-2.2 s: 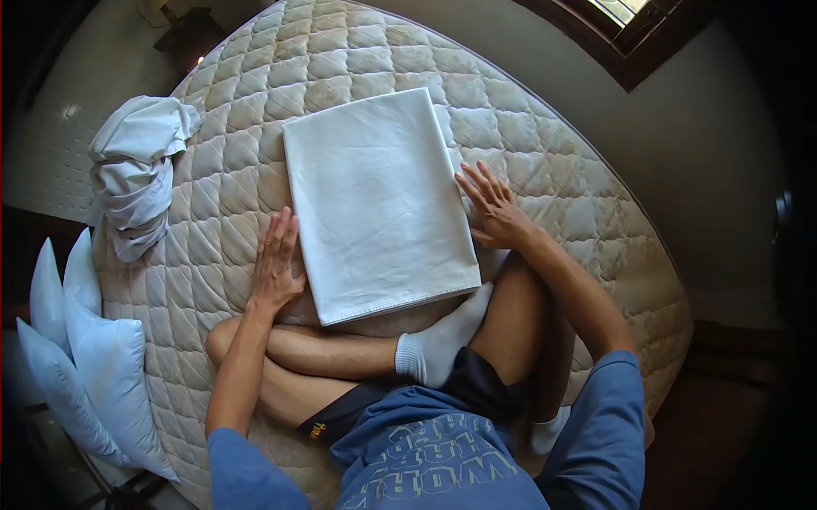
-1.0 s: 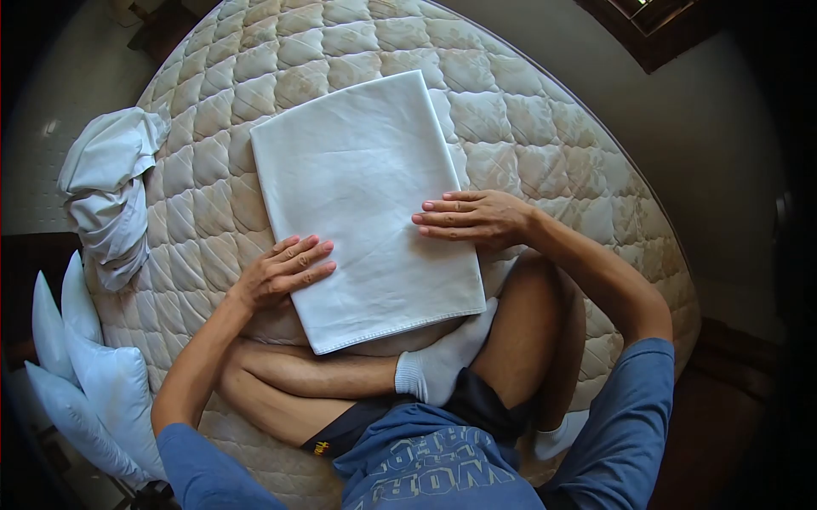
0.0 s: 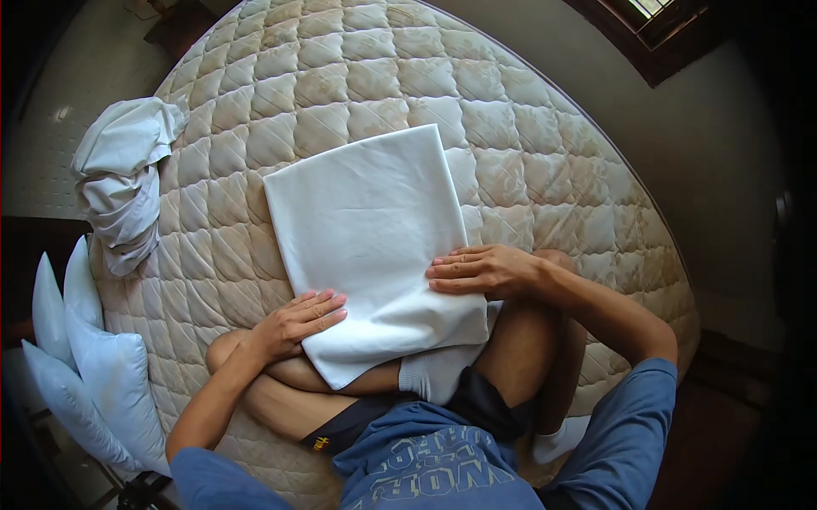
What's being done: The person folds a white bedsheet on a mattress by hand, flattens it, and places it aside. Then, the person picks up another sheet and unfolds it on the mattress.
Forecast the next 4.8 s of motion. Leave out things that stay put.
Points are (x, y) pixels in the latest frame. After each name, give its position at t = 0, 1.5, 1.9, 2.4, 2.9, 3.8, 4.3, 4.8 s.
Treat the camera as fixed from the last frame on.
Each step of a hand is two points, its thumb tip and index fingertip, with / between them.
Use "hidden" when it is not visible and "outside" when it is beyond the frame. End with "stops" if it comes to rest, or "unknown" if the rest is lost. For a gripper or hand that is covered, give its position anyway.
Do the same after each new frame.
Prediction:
folded white bedsheet: (374, 252) (364, 212) (356, 210) (357, 209) (356, 207) (357, 209) (350, 212) (349, 210)
left hand: (322, 334)/(345, 312) (274, 200)/(277, 221) (265, 178)/(270, 186) (271, 174)/(272, 181) (269, 172)/(265, 182) (274, 230)/(276, 248) (275, 226)/(272, 240) (334, 212)/(324, 175)
right hand: (467, 288)/(434, 284) (432, 153)/(440, 173) (415, 125)/(422, 141) (411, 124)/(425, 138) (407, 121)/(425, 125) (433, 169)/(454, 176) (428, 171)/(456, 178) (343, 203)/(341, 162)

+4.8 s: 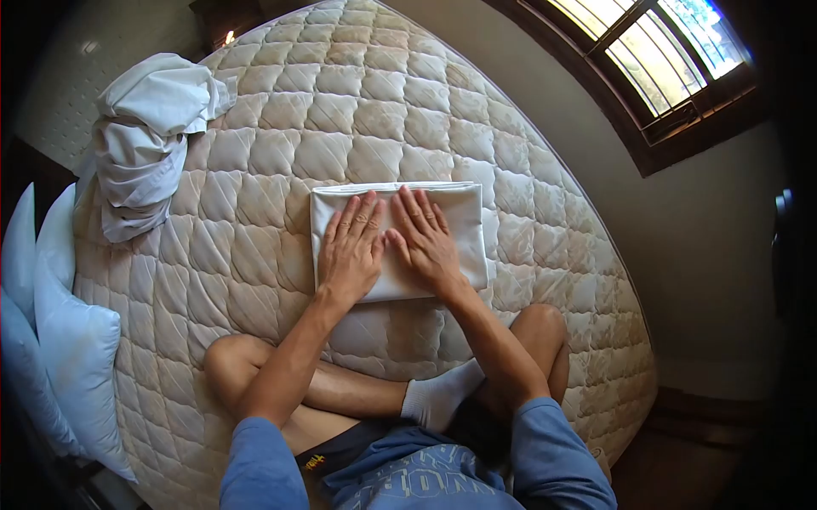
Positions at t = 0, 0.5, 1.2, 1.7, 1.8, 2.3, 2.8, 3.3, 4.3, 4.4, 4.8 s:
folded white bedsheet: (397, 242) (397, 242) (392, 243) (397, 245) (398, 246) (405, 186) (399, 203) (401, 202) (395, 237) stops
left hand: (381, 241)/(381, 205) (360, 224)/(351, 188) (326, 201)/(317, 174) (321, 209)/(323, 187) (322, 219)/(324, 194) (316, 226)/(321, 207) (314, 228)/(303, 243) (327, 225)/(311, 241) (391, 243)/(372, 206) (375, 235)/(352, 199) (349, 224)/(316, 194)
right hand: (392, 234)/(399, 197) (426, 222)/(440, 187) (446, 195)/(448, 173) (459, 202)/(456, 189) (463, 206)/(459, 191) (484, 227)/(482, 217) (484, 235)/(490, 239) (472, 232)/(474, 249) (403, 238)/(417, 202) (409, 233)/(427, 199) (436, 221)/(465, 197)

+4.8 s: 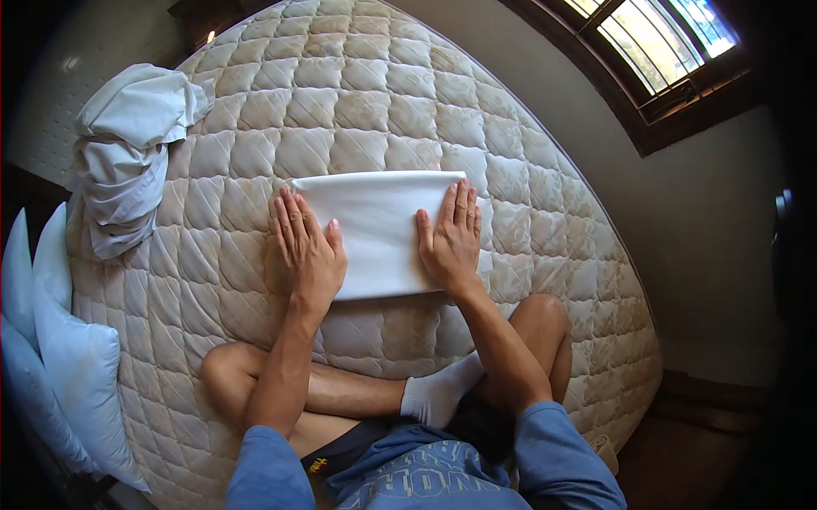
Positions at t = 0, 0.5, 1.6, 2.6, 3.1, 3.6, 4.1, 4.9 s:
left hand: (333, 223)/(297, 195) (344, 222)/(326, 195) (328, 223)/(316, 200) (337, 239)/(311, 213) (311, 225)/(302, 219) (314, 215)/(314, 217) (314, 206)/(320, 205) (303, 208)/(298, 214)
right hand: (425, 214)/(455, 187) (394, 233)/(399, 198) (405, 226)/(413, 195) (398, 227)/(400, 197) stops

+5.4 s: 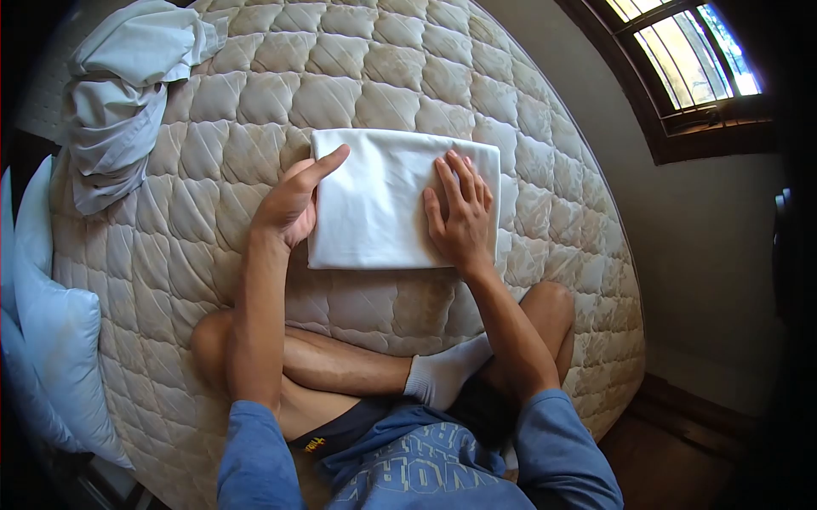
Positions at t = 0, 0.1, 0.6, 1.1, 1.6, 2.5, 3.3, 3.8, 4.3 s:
left hand: (341, 153)/(356, 162) (343, 149)/(357, 161) (334, 151)/(359, 162) (319, 165)/(336, 156) (319, 167)/(332, 148) (306, 177)/(300, 161) (311, 160)/(304, 160) (370, 184)/(364, 149) (412, 213)/(397, 166)

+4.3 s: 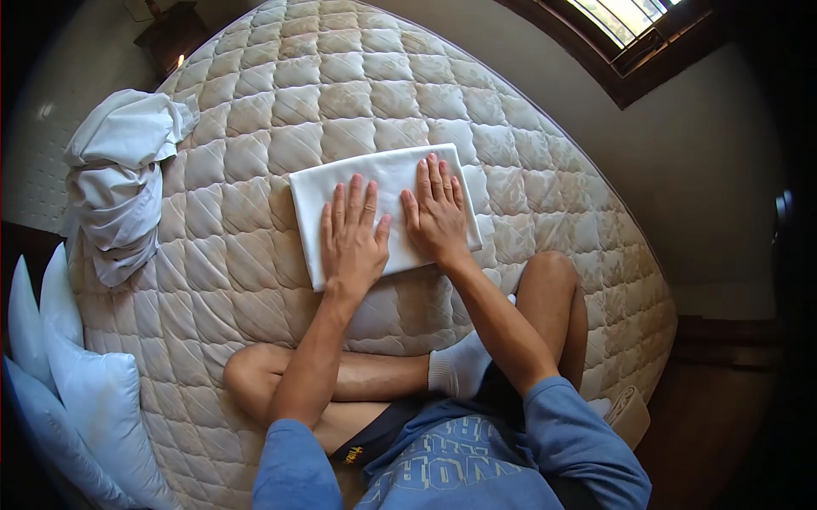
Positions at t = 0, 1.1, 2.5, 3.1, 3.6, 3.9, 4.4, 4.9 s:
folded white bedsheet: (386, 214) (386, 214) (386, 214) (386, 214) (377, 205) (374, 203) (505, 208) (619, 296)
left hand: (388, 221)/(364, 184) (332, 231)/(315, 202) (386, 239)/(370, 204) (323, 227)/(308, 210) (284, 215)/(265, 224) (271, 212)/(270, 223) (429, 176)/(420, 180) (600, 257)/(580, 263)

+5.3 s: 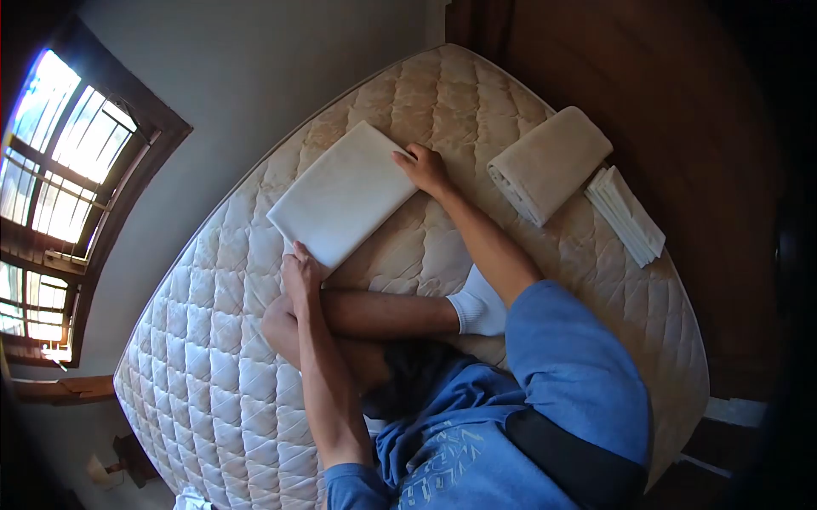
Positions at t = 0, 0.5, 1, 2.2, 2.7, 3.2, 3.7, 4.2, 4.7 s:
folded white bedsheet: (342, 195) (347, 196) (346, 196) (342, 197) (343, 196) (346, 200) (344, 204) (269, 276) (246, 424)
folded beige blanket: (550, 164) (550, 164) (548, 159) (504, 149) stops
left hand: (295, 243)/(301, 263) (301, 248)/(305, 262) (304, 249)/(303, 262) (304, 252)/(314, 259) (304, 250)/(315, 255) (297, 257)/(302, 254) (298, 259)/(297, 249) (239, 340)/(229, 323) (275, 472)/(257, 465)
right hand: (393, 157)/(407, 159) (560, 194)/(562, 203) (543, 166)/(556, 171) (495, 163)/(514, 159) (394, 213)/(392, 220) (384, 187)/(381, 189) (382, 202)/(381, 197) (300, 253)/(301, 242) (246, 396)/(245, 388)

